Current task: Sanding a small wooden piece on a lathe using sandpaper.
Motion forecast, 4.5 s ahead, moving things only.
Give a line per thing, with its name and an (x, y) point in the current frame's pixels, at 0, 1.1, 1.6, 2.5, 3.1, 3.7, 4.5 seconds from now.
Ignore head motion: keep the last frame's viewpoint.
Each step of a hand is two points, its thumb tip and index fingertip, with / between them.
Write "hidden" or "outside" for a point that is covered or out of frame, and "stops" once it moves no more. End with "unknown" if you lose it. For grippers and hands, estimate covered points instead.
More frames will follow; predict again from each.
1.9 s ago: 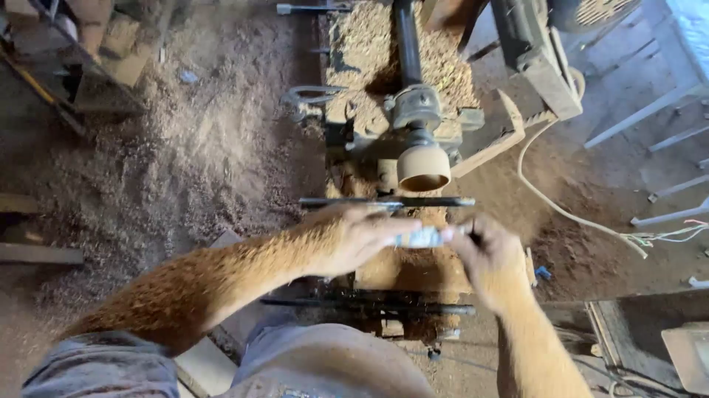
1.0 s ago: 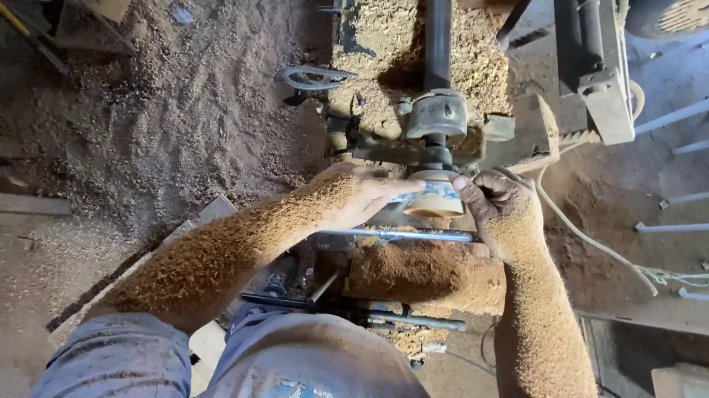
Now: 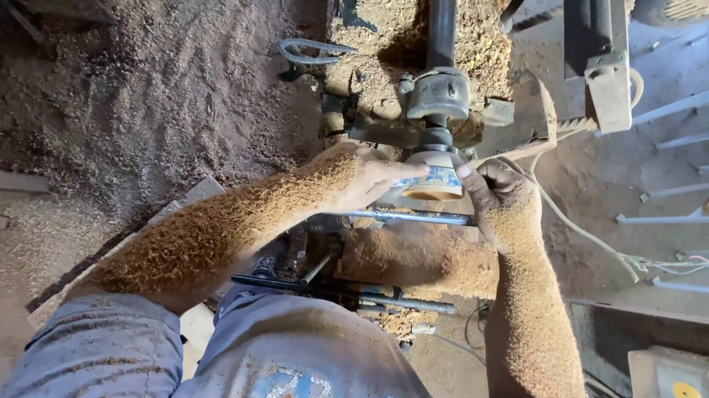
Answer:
blue and white sandpaper strip: (434, 177) (442, 153) (442, 156) (436, 156) stops
left hand: (391, 173)/(424, 168) (393, 165)/(430, 139) (396, 175)/(430, 150) stops
right hand: (458, 167)/(472, 191) (468, 161)/(464, 158) (459, 169)/(462, 155) (453, 172)/(453, 159) (440, 194)/(456, 162) (433, 197)/(450, 158) (429, 201)/(453, 157)

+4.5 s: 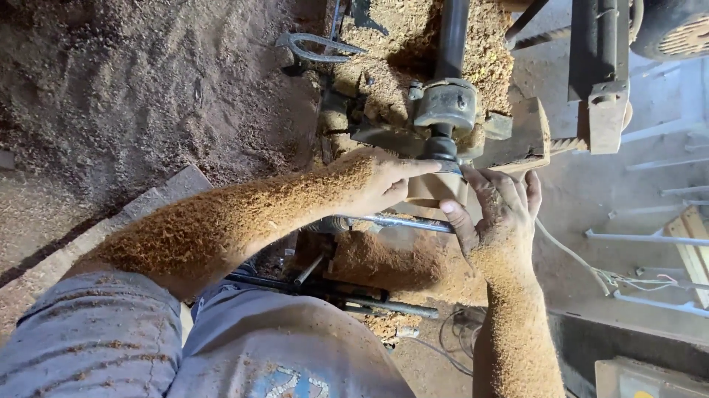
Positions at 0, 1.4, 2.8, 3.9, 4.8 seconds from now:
blue and white sandpaper strip: (448, 168) (443, 165) (446, 180) (434, 204) (432, 206)
left hand: (401, 179)/(436, 161) (403, 190)/(446, 161) (404, 194)/(443, 176) (384, 210)/(397, 190) (398, 200)/(391, 200)
right hand: (437, 208)/(464, 166) (470, 168)/(453, 163) (438, 223)/(460, 181) (465, 210)/(482, 214) (455, 210)/(480, 215)

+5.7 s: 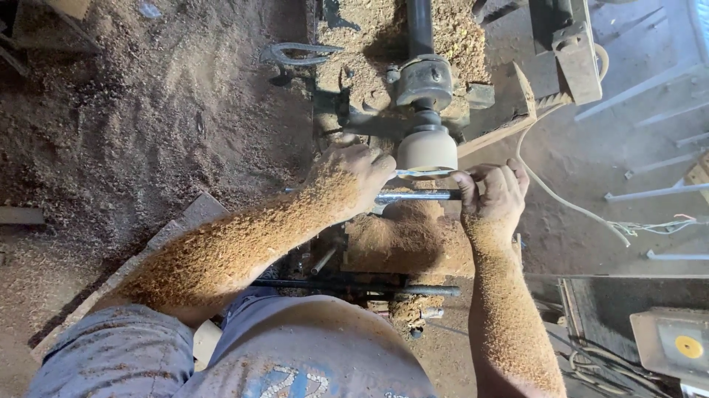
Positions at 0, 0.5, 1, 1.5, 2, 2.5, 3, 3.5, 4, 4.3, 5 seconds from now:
blue and white sandpaper strip: (424, 172) (426, 170) (431, 168) (438, 156) (429, 138) (428, 141) (429, 155) (437, 134) (436, 138) (436, 151) (433, 185)
left hand: (387, 174)/(383, 173) (385, 171)/(384, 170) (401, 159)/(410, 151) (404, 155)/(429, 150) (409, 140)/(424, 137) (399, 150)/(418, 145) (396, 171)/(411, 151) (399, 145)/(422, 126) (394, 157)/(422, 137) (397, 170)/(423, 151) (383, 201)/(412, 183)
right hand: (451, 176)/(474, 176) (453, 171)/(476, 171) (474, 157)/(475, 175) (467, 144)/(466, 167) (464, 134)/(463, 146) (464, 136)/(465, 152) (468, 131)/(467, 150) (465, 134)/(467, 145) (463, 132)/(462, 147) (462, 146)/(462, 161) (460, 170)/(467, 190)

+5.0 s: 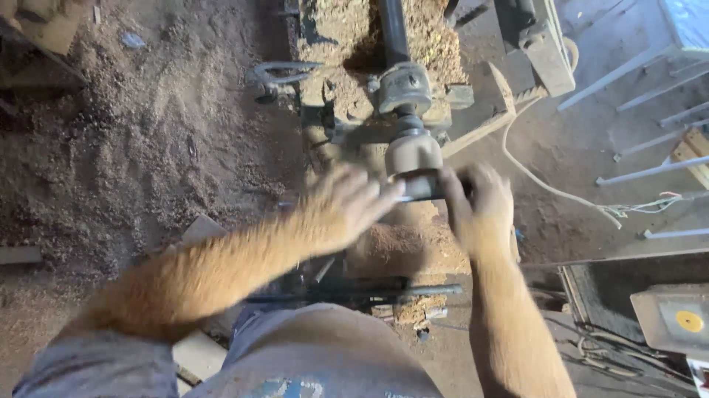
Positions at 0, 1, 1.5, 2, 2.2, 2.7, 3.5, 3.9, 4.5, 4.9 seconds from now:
blue and white sandpaper strip: (419, 188) (299, 299) (140, 285) (161, 300) (163, 281) (214, 181) (281, 165) (309, 158) (373, 131) (372, 127)
coil spring shock absorber lever: (326, 227) (326, 227) (297, 238) (274, 248) (281, 252) (272, 259) (316, 269) (351, 308) (304, 278) (275, 236)
left hand: (373, 208)/(399, 188) (277, 318)/(274, 308) (115, 311)/(103, 304) (133, 327)/(117, 325) (135, 303)/(134, 300) (179, 198)/(187, 199) (278, 238)/(275, 223) (311, 158)/(319, 138) (339, 134)/(332, 136) (345, 123)/(352, 123)
right hand: (443, 171)/(452, 190) (329, 292)/(327, 275) (289, 232)/(308, 233) (270, 236)/(287, 236) (227, 260)/(239, 264) (177, 276)/(233, 278) (223, 338)/(251, 302) (312, 362)/(354, 364) (227, 292)/(264, 293) (198, 207)/(201, 217)

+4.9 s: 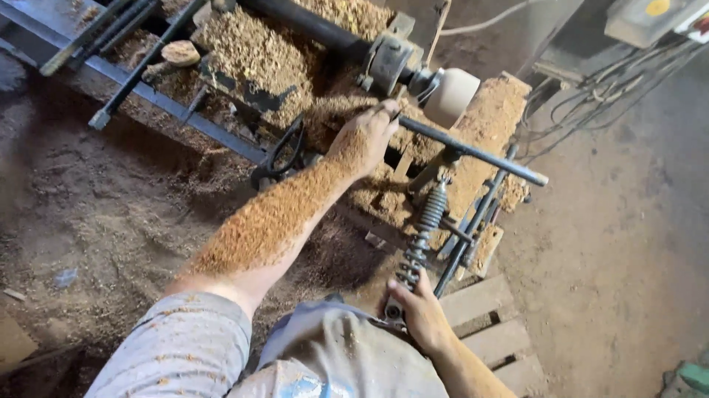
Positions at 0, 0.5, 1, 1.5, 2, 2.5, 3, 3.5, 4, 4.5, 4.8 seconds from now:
blue and white sandpaper strip: (417, 101) (412, 103) (421, 101) (442, 287) (598, 213) (542, 138) (477, 114) (477, 108) (474, 110) (473, 109) (485, 109)
coil spring shock absorber lever: (421, 243) (421, 237) (412, 227) (417, 206) stops
left hand: (393, 120)/(397, 114) (370, 128)/(377, 129) (397, 137)/(396, 122) (439, 312)/(446, 301) (503, 324)/(494, 307) (476, 338)/(473, 326) (494, 322)/(484, 313) (511, 298)/(496, 290) (506, 290)/(494, 282) stops
right hand: (389, 280)/(395, 283) (397, 268)/(399, 262) (378, 290)/(402, 261) (449, 300)/(434, 299) (603, 238)/(602, 204) (566, 154)/(544, 135) (492, 130)/(469, 112) (498, 126)/(466, 112) (487, 126)/(462, 110) (487, 124)/(465, 110) (503, 130)/(474, 122)

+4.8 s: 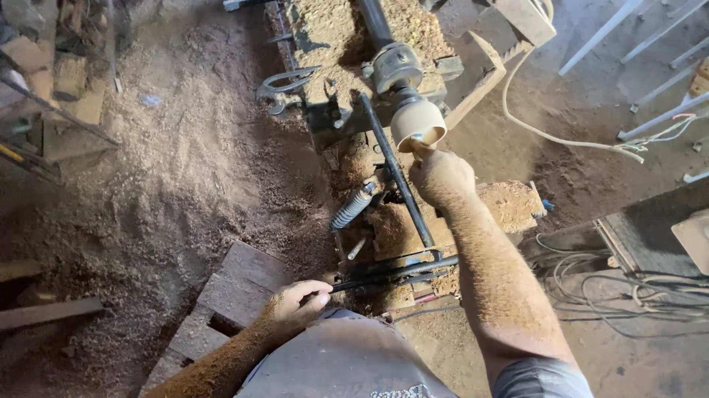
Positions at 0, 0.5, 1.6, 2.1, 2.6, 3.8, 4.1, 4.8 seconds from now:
blue and white sandpaper strip: (418, 139) (415, 155) (417, 145) (416, 144) (416, 144) (408, 152) (436, 155) (443, 238)
left hand: (325, 296)/(332, 291) (315, 295)/(323, 289) (320, 292)/(327, 285) (318, 294)/(323, 289) (319, 289)/(326, 285) (294, 293)/(304, 289) (289, 288)/(298, 281) (408, 285)/(420, 273)
right hand: (417, 165)/(408, 147) (411, 170)/(410, 141) (409, 146)/(408, 141) (414, 156)/(405, 143) (416, 159)/(413, 157) (415, 166)/(416, 149) (441, 166)/(432, 173) (456, 220)/(454, 208)

